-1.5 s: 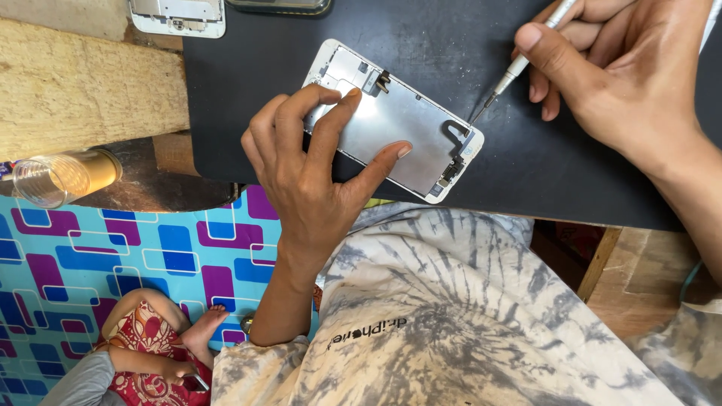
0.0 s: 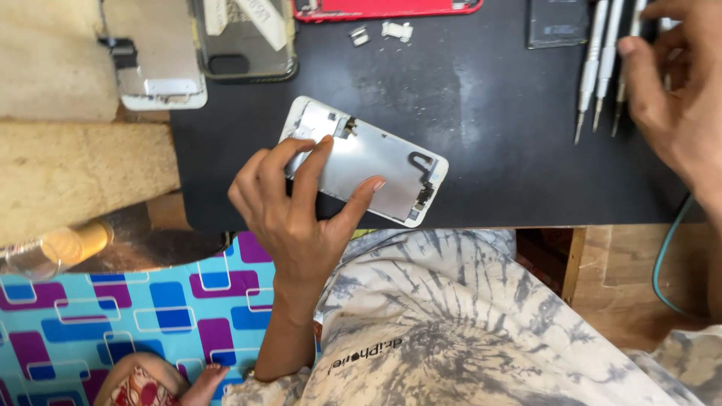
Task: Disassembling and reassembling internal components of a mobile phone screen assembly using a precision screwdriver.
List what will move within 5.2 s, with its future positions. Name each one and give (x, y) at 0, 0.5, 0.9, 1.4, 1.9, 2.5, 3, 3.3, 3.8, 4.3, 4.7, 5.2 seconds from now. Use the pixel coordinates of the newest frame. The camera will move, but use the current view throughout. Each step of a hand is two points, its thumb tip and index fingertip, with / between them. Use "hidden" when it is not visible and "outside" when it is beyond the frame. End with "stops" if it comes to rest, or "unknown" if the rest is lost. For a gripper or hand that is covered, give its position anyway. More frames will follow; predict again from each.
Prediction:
white phone screen assembly: (363, 161) (362, 156) (373, 155) (366, 161) (360, 155) (358, 158) (363, 160) (375, 181) (427, 160) (439, 145) stops
left hand: (383, 172)/(334, 142) (384, 173)/(328, 135) (374, 176)/(321, 126) (354, 174)/(298, 109) (328, 156)/(287, 102) (320, 146)/(288, 94) (322, 135)/(291, 82) (326, 164)/(327, 144) (384, 206)/(375, 163) (413, 210)/(392, 164) (421, 221)/(394, 161) (422, 223)/(400, 161)
right hand: (635, 36)/(649, 7) (404, 225)/(426, 126) (414, 226)/(433, 135) (417, 227)/(419, 130) (387, 207)/(388, 125) (392, 204)/(388, 128) (400, 200)/(397, 138) (416, 199)/(416, 166) (478, 138)/(491, 143) (488, 112)/(493, 107) (489, 111)/(492, 104) (449, 242)/(485, 105)

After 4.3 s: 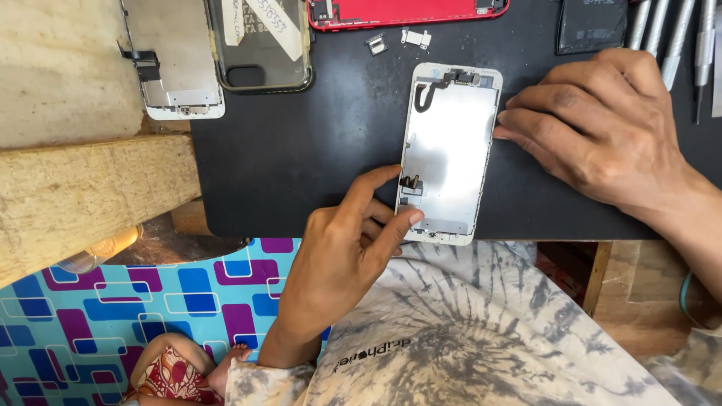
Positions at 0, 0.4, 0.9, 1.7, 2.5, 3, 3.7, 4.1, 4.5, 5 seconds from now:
white phone screen assembly: (449, 153) (450, 152) (452, 151) (447, 149) (445, 142) (445, 135) (442, 134) (443, 135) (445, 131) (452, 134)
small earpiece speaker: (376, 45) (376, 45) (376, 45) (376, 45) (376, 45) (376, 45) (372, 27) (378, 32) (384, 31) (474, 37)
left hand: (418, 223)/(399, 173) (425, 235)/(401, 170) (427, 237)/(407, 170) (432, 140)/(423, 95) (436, 76)/(443, 53) (436, 73)/(440, 50) (448, 66)/(437, 55) (429, 59)/(434, 54) (430, 58)/(433, 47) (444, 65)/(445, 51)
right hand: (504, 117)/(510, 113) (505, 115)/(508, 109) (457, 250)/(500, 113) (502, 124)/(506, 71) (486, 97)/(472, 67) (448, 28)/(438, 4) (407, 25)/(383, 13) (411, 34)/(391, 22) (408, 25)/(395, 25) (497, 43)/(494, 28)

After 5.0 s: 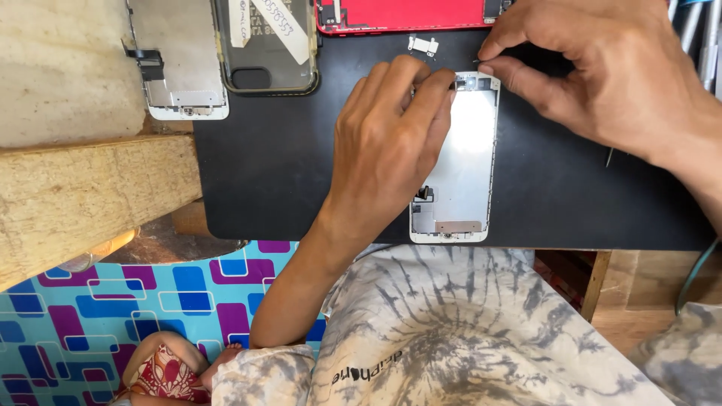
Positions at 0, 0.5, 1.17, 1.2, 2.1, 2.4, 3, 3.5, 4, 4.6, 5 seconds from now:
small earpiece speaker: (477, 61) (479, 68) (461, 86) stops
left hand: (448, 90)/(449, 78) (446, 96)/(447, 80) (447, 97)/(452, 79) (447, 97)/(452, 79) (448, 100)/(450, 80) (446, 99)/(452, 82) (446, 102)/(449, 82) (443, 102)/(448, 85) (432, 115)/(445, 86) (426, 128)/(446, 87) (431, 119)/(441, 92)
right hand: (500, 65)/(497, 50) (499, 77)/(499, 70) (481, 104)/(474, 72) (480, 103)/(474, 72) (478, 106)/(480, 68) (472, 104)/(473, 74) (482, 104)/(484, 84) (473, 95)/(471, 90) (483, 104)/(476, 95) (494, 105)/(473, 85) (476, 117)/(465, 85)

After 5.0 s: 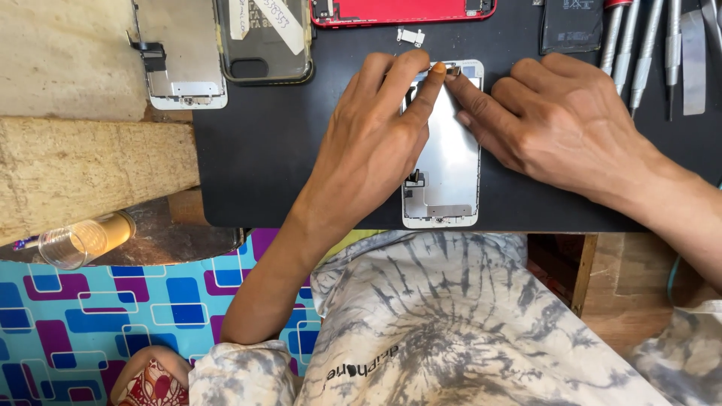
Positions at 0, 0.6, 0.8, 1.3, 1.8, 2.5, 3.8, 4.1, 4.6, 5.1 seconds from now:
left hand: (426, 101)/(434, 74) (424, 97)/(419, 93) (425, 98)/(416, 97) (440, 102)/(416, 99) (476, 123)/(434, 72) (476, 135)/(429, 61) (504, 169)/(444, 66) (503, 172)/(449, 65) stops
right hand: (468, 103)/(457, 72) (483, 98)/(474, 81) (498, 71)/(486, 57) (482, 75)/(474, 70) (483, 77)/(475, 68) (475, 69)/(470, 60) (508, 75)/(496, 59) (501, 39)/(489, 19) (472, 41)/(447, 24) (455, 41)/(454, 23)

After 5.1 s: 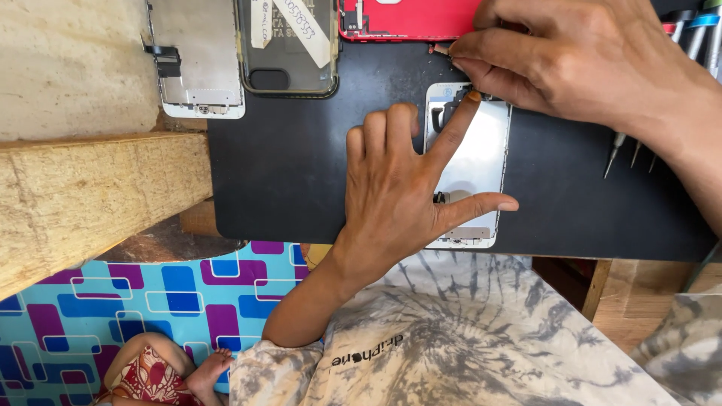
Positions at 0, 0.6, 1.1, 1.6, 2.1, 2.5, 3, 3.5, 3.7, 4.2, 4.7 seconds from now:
small silver metal bracket: (442, 50) (443, 61) (438, 59) (436, 57) (481, 45) (494, 55) (494, 73) (513, 70) (515, 65) (505, 65) (508, 83)
right hand: (476, 58)/(476, 40) (486, 54)/(481, 42) (470, 61)/(469, 42) (469, 53)/(474, 46) (508, 39)/(514, 32) (525, 49)/(527, 33) (519, 64)/(521, 55) (501, 77)/(504, 61) (501, 74)/(506, 62) (507, 72)/(509, 60) (513, 101)/(512, 80)

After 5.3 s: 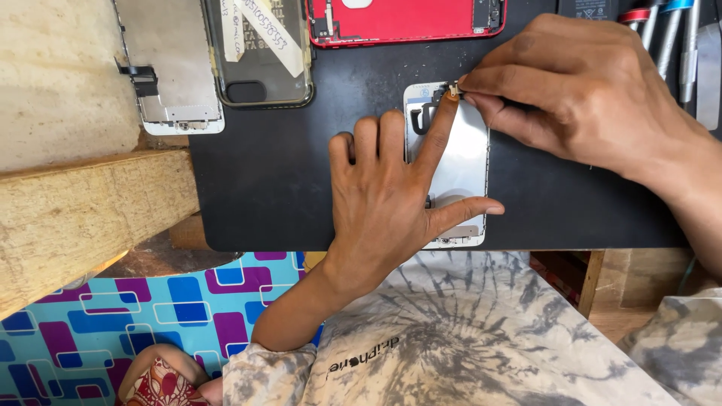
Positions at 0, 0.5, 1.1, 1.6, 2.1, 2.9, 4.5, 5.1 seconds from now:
white phone screen assembly: (447, 164) (447, 162) (445, 163) (443, 163) (444, 163) (444, 162) (447, 171) (462, 170)
small silver metal bracket: (456, 88) (452, 84) (449, 86) (446, 87) (445, 88) (453, 88) (453, 95) (472, 96)
left hand: (507, 201)/(448, 89) (506, 200)/(446, 91) (509, 195)/(444, 91) (507, 193)/(440, 89) (503, 200)/(446, 102) (497, 164)/(440, 82) (492, 197)/(455, 98) (506, 198)/(475, 97)
right hand: (483, 95)/(481, 82) (479, 98)/(477, 86) (476, 99)/(470, 83) (479, 103)/(468, 89) (484, 106)/(464, 95) (488, 104)/(475, 88) (683, 21)/(664, 30) (659, 57)/(668, 65)

